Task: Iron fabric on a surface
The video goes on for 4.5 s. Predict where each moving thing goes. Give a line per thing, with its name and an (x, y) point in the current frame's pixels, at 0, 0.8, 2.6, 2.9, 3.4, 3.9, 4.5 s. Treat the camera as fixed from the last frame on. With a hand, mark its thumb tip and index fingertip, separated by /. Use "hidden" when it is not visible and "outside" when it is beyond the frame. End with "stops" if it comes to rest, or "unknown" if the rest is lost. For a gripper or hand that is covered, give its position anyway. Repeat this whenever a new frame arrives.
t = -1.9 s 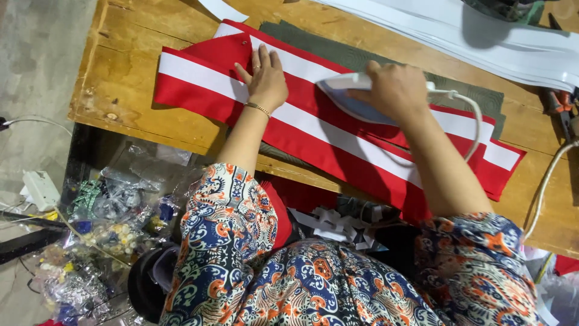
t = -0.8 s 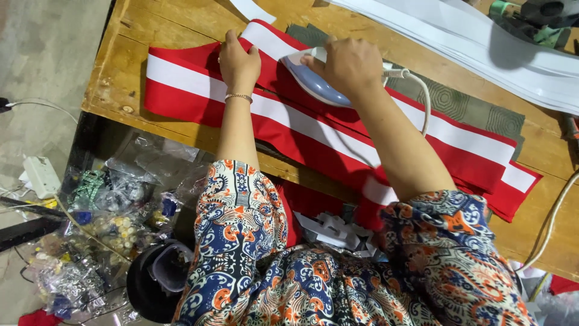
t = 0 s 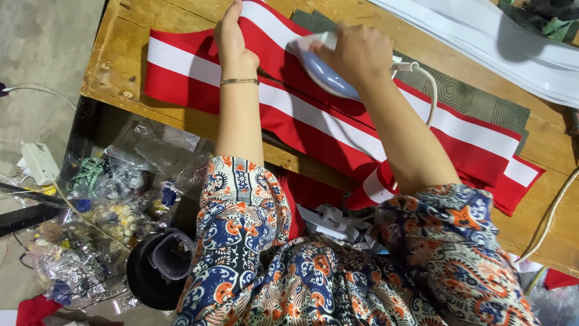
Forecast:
blue and white electric iron: (337, 68) (405, 92) (483, 86) (429, 107) (400, 96) (423, 113) (344, 63)
long red fabric strip with white stripe: (294, 69) (335, 65) (357, 81) (351, 75) (335, 75) (345, 79) (326, 81)
left hand: (239, 2)/(241, 6) (260, 20)/(259, 37) (295, 34)/(286, 35) (276, 32)/(271, 36) (279, 31)/(276, 40) (268, 33)/(265, 45) (263, 33)/(265, 38)
right hand: (312, 43)/(348, 44) (387, 72)/(420, 72) (484, 54)/(525, 40) (416, 82)/(447, 89) (381, 80)/(414, 78) (405, 107)/(436, 92) (317, 47)/(348, 42)

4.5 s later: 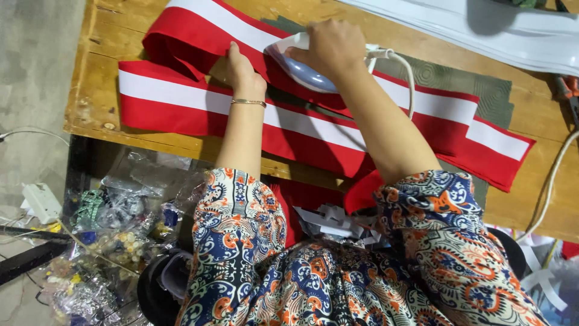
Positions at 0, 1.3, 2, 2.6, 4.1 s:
blue and white electric iron: (317, 63) (346, 70) (334, 75) (393, 84) (369, 83)
long red fabric strip with white stripe: (303, 83) (297, 72) (292, 78) (323, 80) (323, 80)
left hand: (232, 46)/(236, 50) (228, 44)/(230, 52) (242, 44)/(246, 50) (296, 131)/(301, 112) (284, 122)/(293, 129)
right hand: (287, 52)/(318, 42) (322, 56)/(353, 45) (309, 66)/(341, 53) (369, 68)/(405, 58) (347, 73)/(379, 60)

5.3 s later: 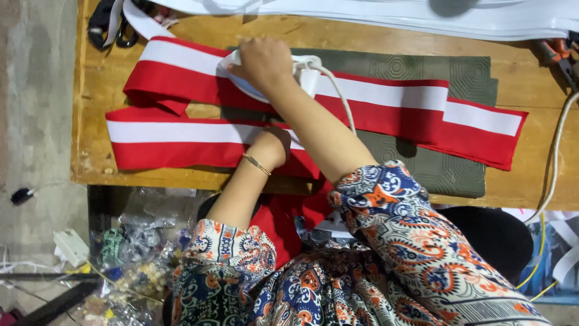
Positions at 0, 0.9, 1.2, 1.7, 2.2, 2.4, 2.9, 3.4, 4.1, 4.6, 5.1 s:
blue and white electric iron: (270, 77) (373, 92) (365, 96) (379, 97) (384, 95) (377, 97) (328, 85) (321, 80) (347, 89) (265, 74) (268, 70)
long red fabric strip with white stripe: (294, 95) (294, 95) (294, 95) (294, 95) (294, 95) (294, 95) (278, 97) (275, 92) (280, 92) (269, 100) (270, 96)
left hand: (279, 150)/(281, 149) (285, 128)/(281, 130) (286, 130)/(285, 124) (285, 131)/(285, 138) (285, 132)/(286, 138) (283, 132)/(286, 138) (245, 79)/(228, 73) (226, 85)/(209, 97) (232, 84)/(240, 85) (214, 85)/(222, 90) (201, 85)/(208, 92)
right hand: (228, 68)/(252, 57) (346, 83)/(380, 71) (340, 92)/(366, 72) (353, 96)/(378, 75) (358, 93)/(389, 73) (352, 97)/(384, 78) (302, 82)/(335, 68) (292, 73)/(322, 62) (321, 88)/(351, 71) (232, 68)/(263, 56) (241, 68)/(270, 51)

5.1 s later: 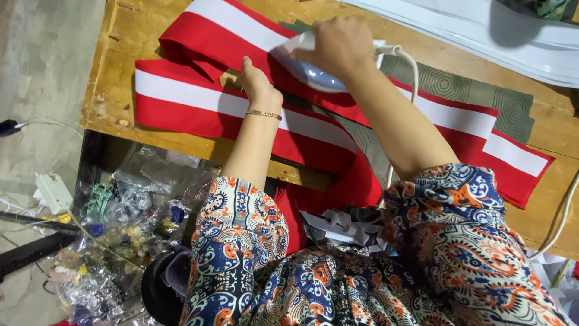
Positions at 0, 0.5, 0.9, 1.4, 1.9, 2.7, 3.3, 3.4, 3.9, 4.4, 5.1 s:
blue and white electric iron: (318, 62) (323, 67) (381, 93) (318, 68) (348, 82) (309, 60) (404, 95) (407, 95) (329, 66) (391, 91) (326, 69)
long red fabric strip with white stripe: (317, 89) (316, 94) (315, 81) (313, 95) (315, 93) (309, 91) (323, 75) (322, 76) (318, 92) (333, 79) (317, 97)
left hand: (245, 60)/(246, 69) (247, 59)/(248, 70) (248, 57)/(249, 65) (243, 57)/(247, 68) (242, 54)/(231, 69) (243, 53)/(253, 59) (241, 49)/(243, 65) (241, 48)/(247, 60) (243, 51)/(247, 61) (246, 46)/(245, 59) (247, 56)/(248, 67)
right hand: (292, 53)/(325, 42) (290, 54)/(324, 47) (355, 83)/(387, 72) (278, 52)/(318, 53) (314, 69)/(350, 63) (267, 45)/(310, 40) (377, 80)/(410, 71) (383, 82)/(416, 71) (291, 49)/(330, 49) (364, 76)/(396, 71) (293, 54)/(327, 51)

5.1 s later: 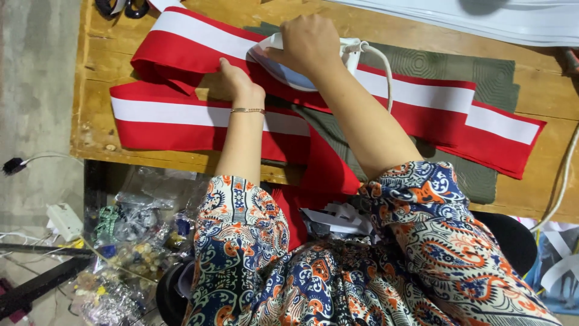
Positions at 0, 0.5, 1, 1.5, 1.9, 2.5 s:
blue and white electric iron: (299, 62) (367, 75) (475, 55) (447, 114) (357, 89) (387, 98)
long red fabric strip with white stripe: (297, 91) (302, 68) (330, 82) (322, 86) (305, 82) (308, 81)
left hand: (220, 61)/(225, 71) (266, 52)/(263, 58) (204, 41)/(210, 46) (237, 50)/(232, 64) (243, 63)/(240, 87) (257, 74)/(245, 95)
right hand: (263, 52)/(297, 44) (342, 69)/(373, 50) (468, 52)/(522, 52) (424, 108)/(462, 98) (327, 88)/(358, 72) (357, 93)/(389, 80)

